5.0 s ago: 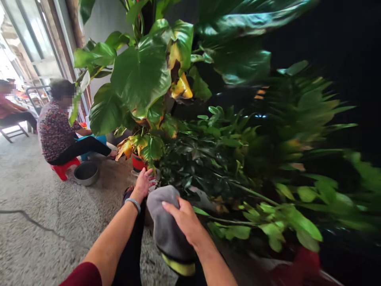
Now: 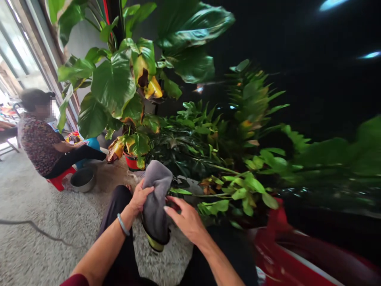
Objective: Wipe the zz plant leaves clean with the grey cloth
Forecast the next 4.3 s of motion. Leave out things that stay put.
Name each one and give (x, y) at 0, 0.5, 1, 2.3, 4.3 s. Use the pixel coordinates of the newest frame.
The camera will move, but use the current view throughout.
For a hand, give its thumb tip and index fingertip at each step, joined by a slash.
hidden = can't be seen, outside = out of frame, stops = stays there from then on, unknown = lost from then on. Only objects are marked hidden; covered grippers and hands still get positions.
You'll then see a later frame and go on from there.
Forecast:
grey cloth with yellow underside: (156, 202) (176, 163) (172, 200) (184, 175) hidden
left hand: (155, 188)/(153, 179) (176, 158)/(173, 147) (177, 192)/(179, 180) (189, 168)/(186, 161) unknown
right hand: (169, 206)/(168, 201) (225, 191)/(224, 192) (218, 189)/(223, 190) (223, 195)/(222, 193) (215, 194)/(216, 193)

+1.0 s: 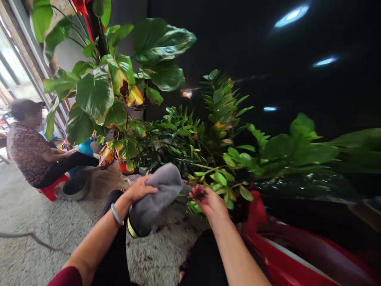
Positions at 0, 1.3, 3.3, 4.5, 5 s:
grey cloth with yellow underside: (154, 199) (166, 175) hidden hidden hidden
left hand: (158, 191)/(161, 180) (170, 168)/(168, 162) unknown

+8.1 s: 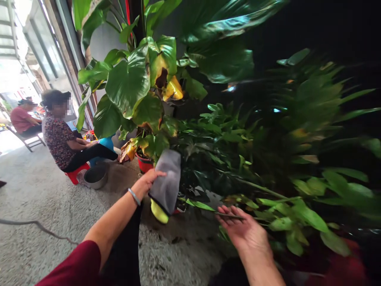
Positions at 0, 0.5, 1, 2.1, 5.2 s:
grey cloth with yellow underside: hidden (165, 172) hidden (209, 172) hidden

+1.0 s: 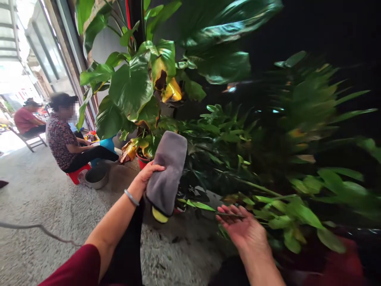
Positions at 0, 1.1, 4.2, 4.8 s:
grey cloth with yellow underside: hidden (208, 171) hidden (187, 215)

